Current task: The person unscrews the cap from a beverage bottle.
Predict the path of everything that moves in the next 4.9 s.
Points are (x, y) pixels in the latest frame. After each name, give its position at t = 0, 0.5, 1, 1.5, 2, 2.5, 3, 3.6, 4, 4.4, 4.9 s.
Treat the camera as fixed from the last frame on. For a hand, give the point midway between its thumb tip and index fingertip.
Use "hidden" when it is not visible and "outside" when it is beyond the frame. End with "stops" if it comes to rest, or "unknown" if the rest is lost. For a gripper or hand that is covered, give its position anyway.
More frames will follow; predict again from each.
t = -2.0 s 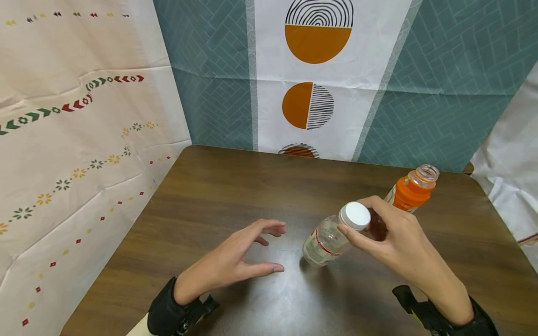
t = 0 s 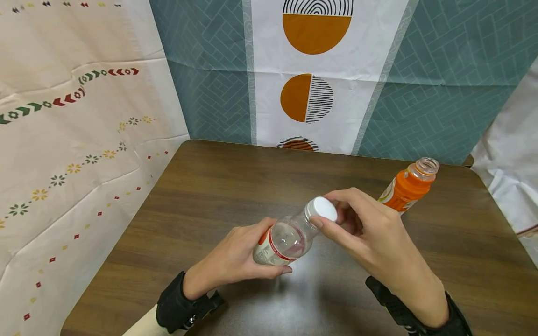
clear plastic bottle with red-trimmed label: (288, 239) (285, 231) (285, 231) (285, 233) (287, 242) (289, 252) (289, 252) (287, 242) stops
white bottle cap: (323, 210) (324, 205) (324, 206) (323, 207) (324, 215) (328, 226) (327, 228) (324, 217) (327, 212) stops
left hand: (284, 252) (278, 240) (278, 241) (280, 245) (281, 258) (283, 267) (283, 268) (282, 259) stops
right hand: (317, 215) (320, 209) (320, 209) (320, 211) (318, 220) (321, 235) (323, 231) (329, 208) (321, 219) stops

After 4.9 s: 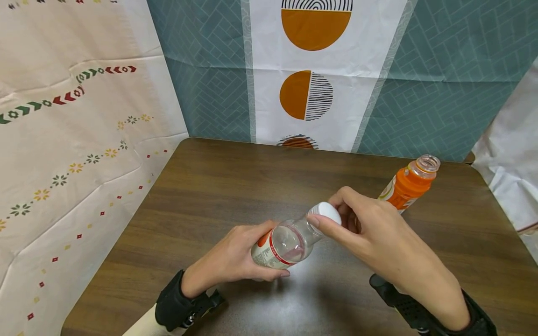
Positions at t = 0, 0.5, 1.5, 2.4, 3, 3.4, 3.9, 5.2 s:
white bottle cap: (327, 215) (328, 219) (346, 219) (412, 206) (449, 211) (461, 215) (458, 222) (440, 240)
right hand: (321, 221) (318, 225) (336, 219) (404, 209) (441, 208) (453, 210) (453, 220) (439, 240)

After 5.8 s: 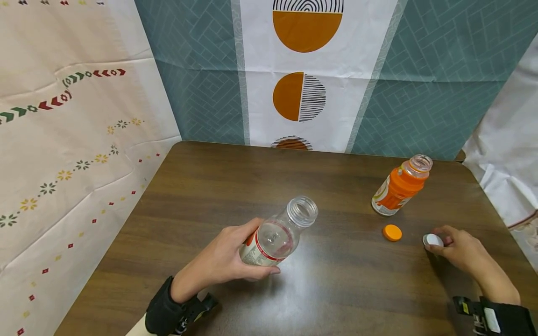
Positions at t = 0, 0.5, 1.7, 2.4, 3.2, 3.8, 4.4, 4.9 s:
right hand: (431, 240) (429, 240) (423, 226) (370, 237) (307, 246) (285, 243) (273, 237) (274, 236)

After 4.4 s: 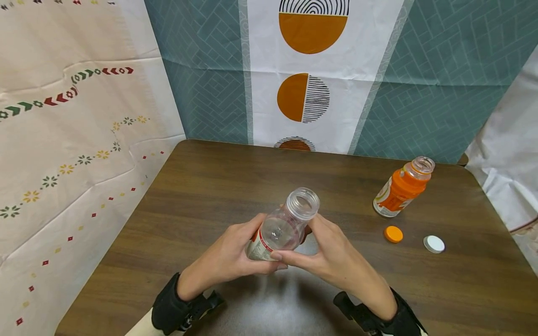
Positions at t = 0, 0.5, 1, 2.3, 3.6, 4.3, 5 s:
clear plastic bottle with red-trimmed label: (281, 230) (283, 228) (291, 229) (377, 233) (466, 253) (488, 232) (462, 201)
right hand: (277, 233) (277, 232) (288, 229) (375, 232) (464, 245) (502, 218) (466, 197)

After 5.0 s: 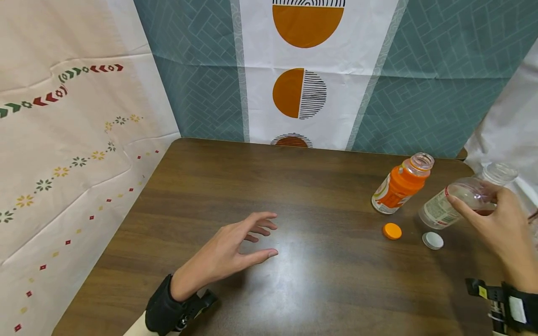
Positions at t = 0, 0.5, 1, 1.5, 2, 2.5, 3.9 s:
clear plastic bottle with red-trimmed label: (461, 199) (451, 193) (444, 192) (446, 192) stops
right hand: (466, 194) (455, 191) (447, 189) (450, 192) (449, 192) (459, 204) (401, 247)

